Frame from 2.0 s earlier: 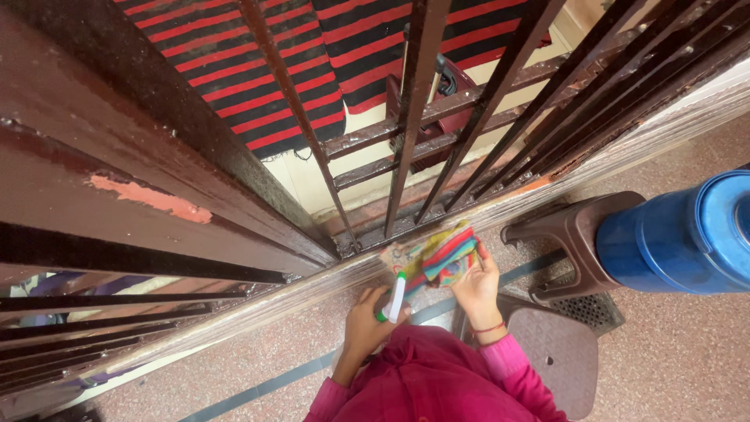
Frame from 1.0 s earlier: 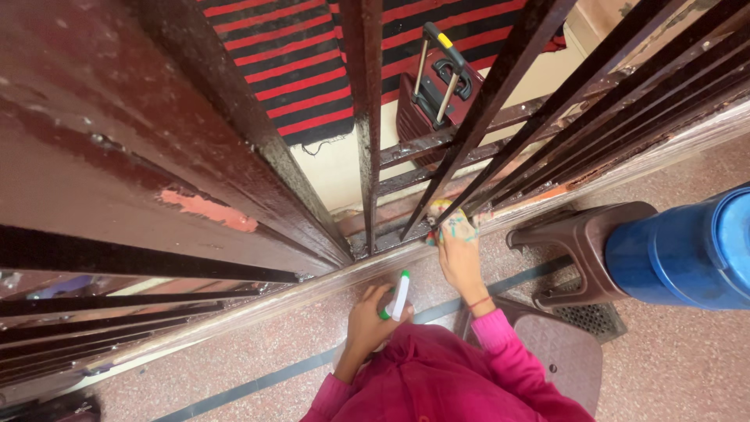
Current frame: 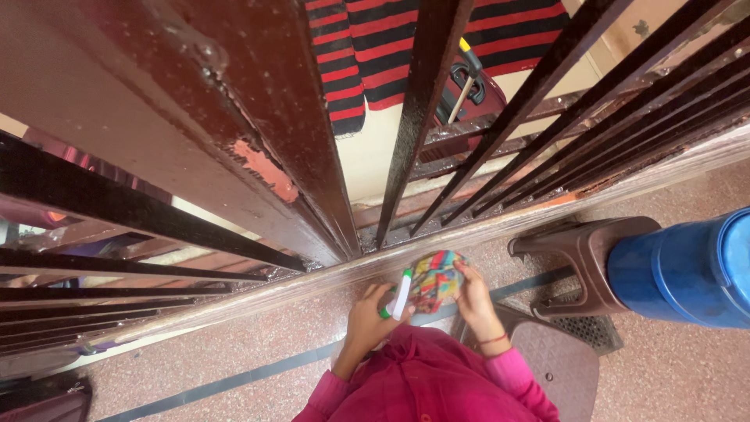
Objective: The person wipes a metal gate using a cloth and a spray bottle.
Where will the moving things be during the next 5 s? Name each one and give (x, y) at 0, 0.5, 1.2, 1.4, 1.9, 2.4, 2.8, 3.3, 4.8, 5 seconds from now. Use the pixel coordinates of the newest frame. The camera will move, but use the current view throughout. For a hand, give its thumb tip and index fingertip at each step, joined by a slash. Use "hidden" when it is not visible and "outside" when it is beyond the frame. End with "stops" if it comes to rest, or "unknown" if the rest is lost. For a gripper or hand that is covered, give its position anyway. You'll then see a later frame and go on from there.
multicolored cloth: (436, 280) (436, 227) (437, 230) (429, 218) (422, 273) (422, 241) (416, 235) (478, 275) (389, 232) (385, 225)
spray bottle with white and green head: (397, 298) (396, 298) (396, 297) (397, 299) (396, 301) (382, 301) (387, 303) (387, 305) (380, 306) (380, 304)
left hand: (410, 312)/(392, 286) (412, 310)/(391, 284) (411, 310)/(389, 283) (411, 311)/(390, 284) (410, 311)/(390, 286) (396, 312)/(375, 290) (401, 314)/(378, 290) (401, 314)/(380, 291) (394, 315)/(373, 291) (394, 314)/(373, 291)
right hand: (459, 257)/(450, 261) (428, 250)/(418, 220) (427, 251)/(424, 227) (426, 240)/(410, 209) (427, 272)/(425, 258) (398, 262)/(392, 231) (398, 255)/(385, 219) (449, 285)/(443, 258) (402, 264)/(393, 233) (394, 254)/(385, 224)

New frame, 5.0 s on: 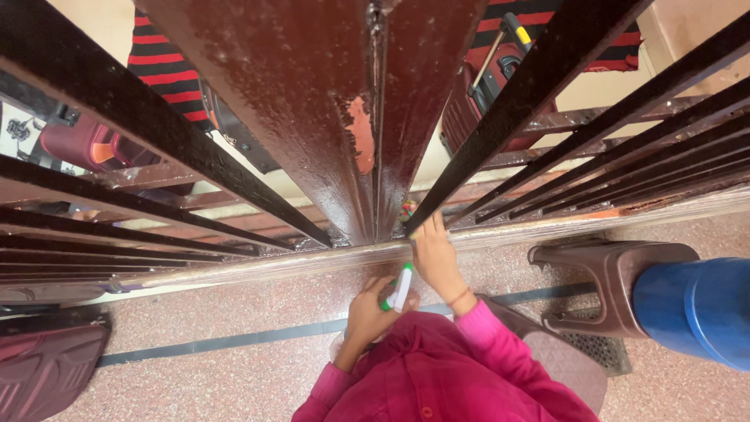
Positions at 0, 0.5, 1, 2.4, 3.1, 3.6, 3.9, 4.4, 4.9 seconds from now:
multicolored cloth: (414, 215) (410, 216) (446, 264) (422, 233) (430, 228) (473, 173) (442, 214) (461, 165) (433, 219)
spray bottle with white and green head: (398, 292) (403, 293) (404, 290) (385, 293) (383, 296) (407, 290) (404, 261) (380, 294) (388, 295)
left hand: (412, 303)/(392, 278) (416, 306)/(397, 279) (418, 303)/(396, 276) (408, 300)/(395, 266) (404, 300)/(390, 269) (429, 305)/(414, 248) (427, 276)/(414, 224) (401, 300)/(388, 271) (410, 304)/(394, 269)
right hand: (418, 244)/(414, 213) (429, 246)/(419, 220) (456, 283)/(454, 275) (442, 246)/(416, 238) (429, 241)/(425, 232) (477, 187)/(480, 174) (433, 223)/(436, 204) (465, 188)/(468, 161) (426, 233)/(431, 212)

